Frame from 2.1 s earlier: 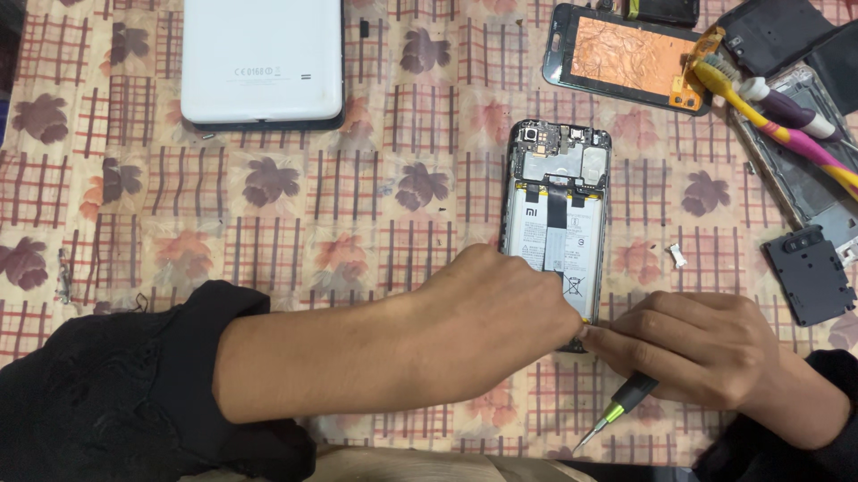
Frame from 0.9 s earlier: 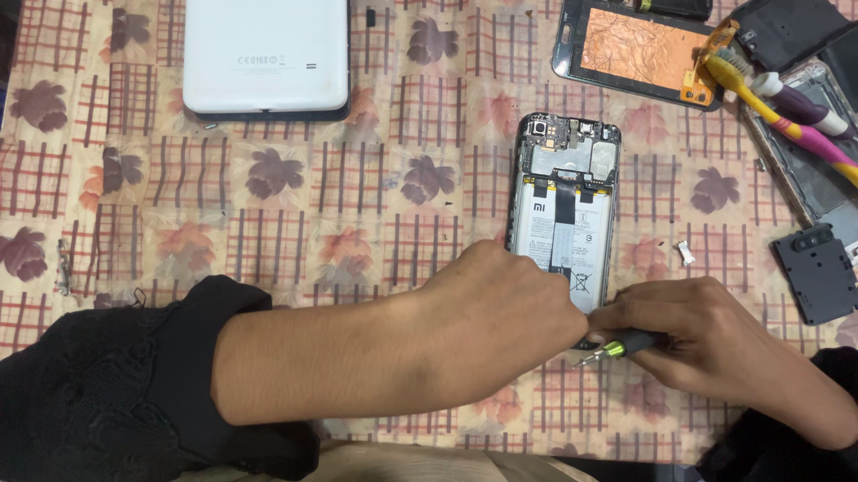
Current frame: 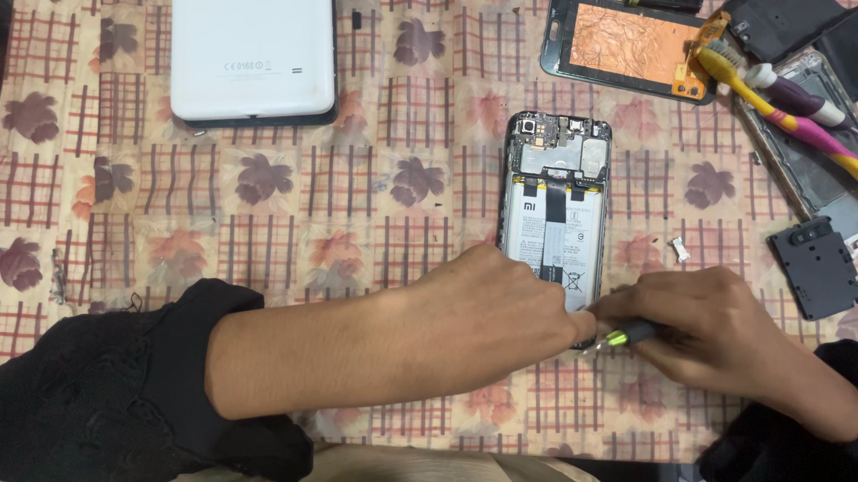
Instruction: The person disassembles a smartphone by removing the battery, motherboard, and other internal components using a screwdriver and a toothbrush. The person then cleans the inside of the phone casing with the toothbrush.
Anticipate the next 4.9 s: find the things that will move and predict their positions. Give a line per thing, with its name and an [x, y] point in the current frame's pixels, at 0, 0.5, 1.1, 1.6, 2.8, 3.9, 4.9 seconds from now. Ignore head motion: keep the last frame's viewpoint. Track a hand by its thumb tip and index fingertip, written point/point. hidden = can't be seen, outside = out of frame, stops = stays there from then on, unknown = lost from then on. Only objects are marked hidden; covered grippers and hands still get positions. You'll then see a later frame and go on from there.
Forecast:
green and black screwdriver: [633, 333] [613, 379] [621, 399] [640, 295] [699, 300] [634, 326] [737, 308]
black phone speaker cover: hidden hidden [413, 327] [413, 327] [583, 264] [561, 340] [560, 323]
left hand: [520, 330]/[559, 313] [522, 334]/[554, 322] [543, 332]/[487, 353] [540, 336]/[515, 301] [582, 287]/[593, 250] [568, 367]/[575, 347] [556, 326]/[564, 311]
right hand: [634, 332]/[610, 315] [617, 347]/[599, 327] [617, 363]/[590, 327] [644, 307]/[615, 242] [676, 316]/[718, 262] [611, 341]/[619, 326] [652, 311]/[668, 264]

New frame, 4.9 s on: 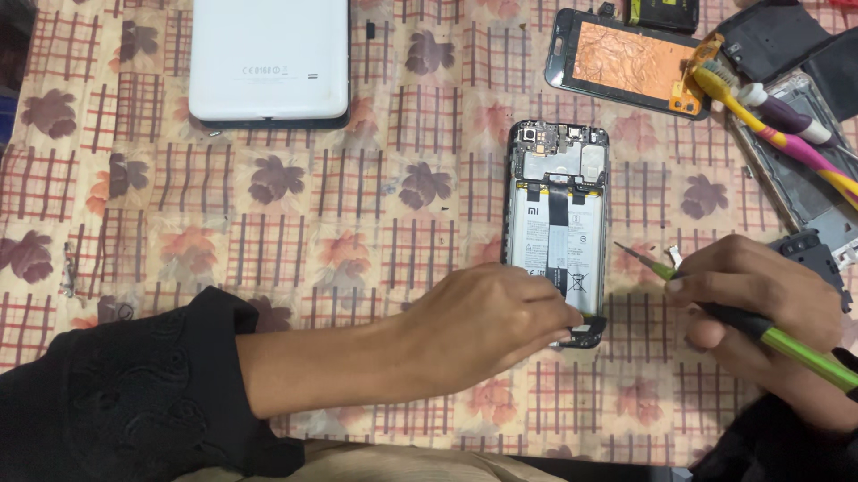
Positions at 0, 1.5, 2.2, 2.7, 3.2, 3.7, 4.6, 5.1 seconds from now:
green and black screwdriver: [744, 323] [738, 301] [718, 319] [705, 331] [703, 341] [697, 345] [687, 351] [721, 321]
black phone speaker cover: [571, 333] [562, 339] [564, 329] [565, 327] [572, 330] [563, 325] [551, 325] [553, 333]
left hand: [562, 336]/[569, 321] [544, 363]/[575, 318] [518, 340]/[534, 335] [513, 345]/[531, 335] [521, 337]/[524, 331] [529, 342]/[523, 336] [520, 369]/[517, 348] [542, 372]/[522, 360]
right hand: [659, 323]/[675, 277] [690, 308]/[829, 239] [670, 333]/[713, 276] [671, 344]/[663, 304] [670, 355]/[655, 311] [667, 361]/[654, 317] [663, 377]/[646, 322] [673, 317]/[719, 275]

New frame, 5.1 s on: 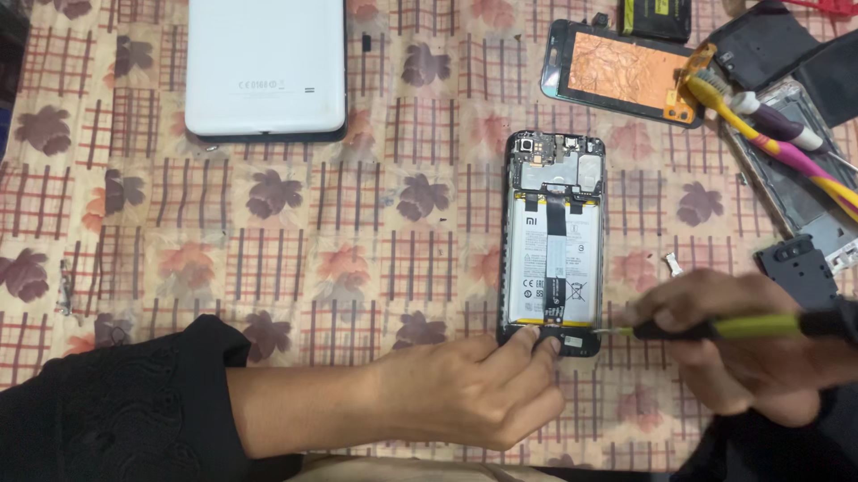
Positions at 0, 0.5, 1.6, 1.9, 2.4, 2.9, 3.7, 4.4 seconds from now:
green and black screwdriver: [717, 327] [684, 349] [656, 347] [653, 359] [652, 345] [652, 338] [691, 333] [687, 352]
left hand: [541, 379]/[521, 367] [542, 367]/[524, 362] [544, 371]/[524, 364] [541, 372]/[526, 359] [534, 370]/[522, 358] [518, 246]/[522, 262] [410, 186]/[424, 196] [516, 334]/[530, 321]
right hand: [670, 322]/[715, 282] [661, 350]/[672, 322] [729, 358]/[592, 338] [720, 387]/[623, 350] [698, 369]/[621, 316] [654, 360]/[608, 318] [647, 344]/[678, 299] [638, 378]/[645, 326]

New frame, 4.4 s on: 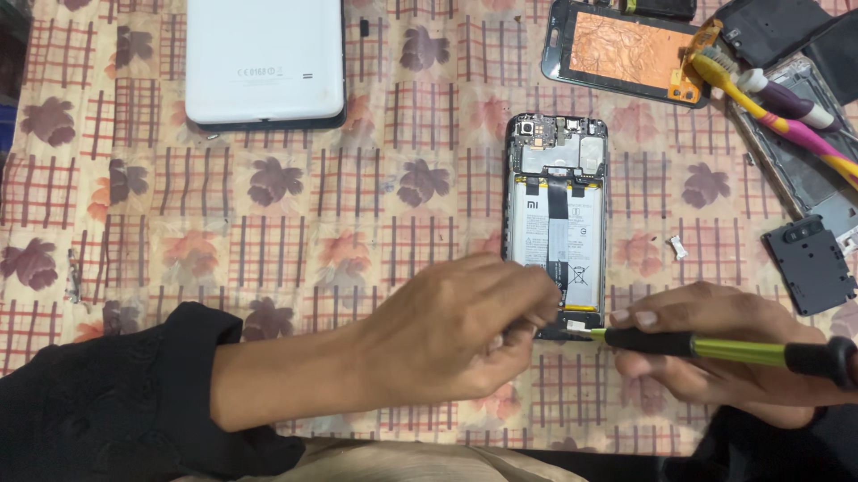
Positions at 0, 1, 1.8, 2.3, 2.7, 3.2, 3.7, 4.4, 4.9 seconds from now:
green and black screwdriver: [697, 347] [686, 414] [701, 437] [688, 407] [687, 401] [673, 390] [682, 376] [658, 368] [656, 355]
left hand: [519, 329]/[533, 315] [542, 353]/[578, 312] [537, 344]/[584, 295] [552, 330]/[567, 296] [553, 333]/[567, 296] [550, 293]/[563, 270] [364, 213]/[428, 201] [395, 220]/[423, 215] [484, 260]/[507, 245]
right hand: [646, 373]/[653, 320] [683, 417]/[646, 375] [711, 435]/[663, 396] [643, 393]/[651, 369] [642, 386]/[651, 363] [680, 419]/[619, 364] [715, 405]/[636, 350] [733, 410]/[616, 366] [693, 361]/[593, 332]

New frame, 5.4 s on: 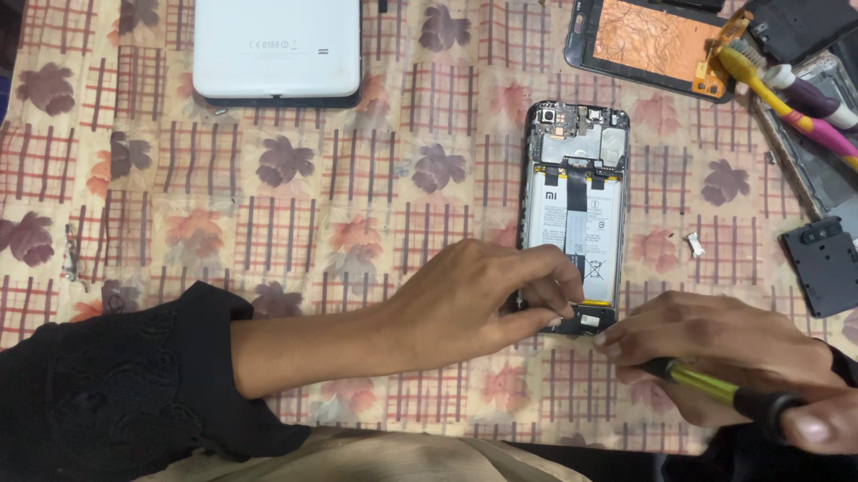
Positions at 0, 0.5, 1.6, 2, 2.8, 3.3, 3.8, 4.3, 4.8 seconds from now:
green and black screwdriver: [681, 375] [732, 390] [703, 393] [679, 384] [663, 386] [660, 394] [666, 360] [682, 391] [677, 383]
left hand: [551, 317]/[565, 301] [558, 349]/[583, 307] [571, 365]/[581, 310] [576, 361]/[579, 303] [569, 344]/[575, 290] [562, 327]/[573, 247] [560, 325]/[555, 237] [563, 333]/[564, 248] [566, 328]/[570, 249]
right hand: [778, 393]/[654, 364] [718, 398]/[673, 362] [662, 390]/[655, 352] [766, 427]/[634, 363] [793, 428]/[646, 366] [718, 422]/[627, 347] [755, 397]/[641, 354] [693, 440]/[635, 355] [716, 436]/[652, 346]

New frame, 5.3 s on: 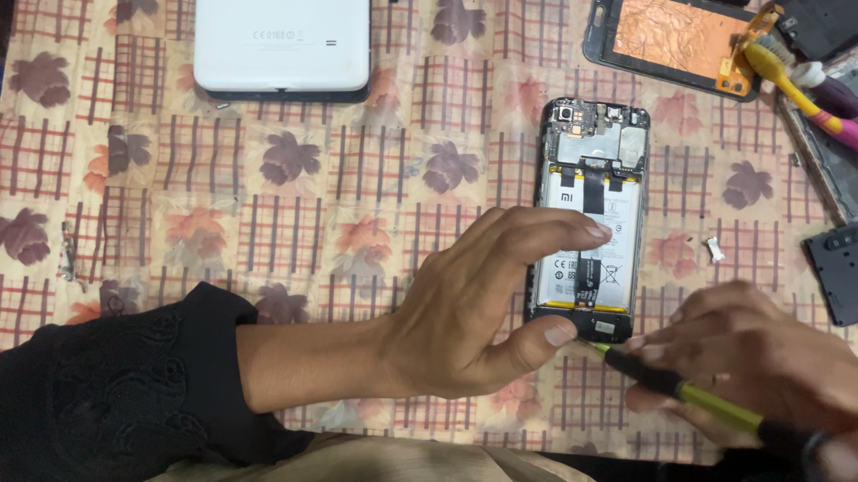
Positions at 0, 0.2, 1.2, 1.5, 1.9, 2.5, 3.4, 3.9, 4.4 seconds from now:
green and black screwdriver: [684, 391] [686, 362] [707, 365] [708, 364] [706, 371] [704, 378] [695, 364] [696, 386] [630, 438]
left hand: [570, 319]/[578, 248] [567, 319]/[575, 251] [564, 324]/[576, 262] [566, 324]/[575, 260] [567, 323]/[577, 261] [570, 320]/[575, 257] [570, 315]/[577, 253] [570, 320]/[576, 256] [590, 424]/[637, 387]
right hand: [642, 414]/[615, 364] [647, 377]/[644, 336] [668, 384]/[686, 328] [675, 380]/[693, 330] [667, 377]/[693, 333] [664, 386]/[688, 341] [655, 389]/[700, 346] [671, 399]/[684, 368] [632, 337]/[645, 338]

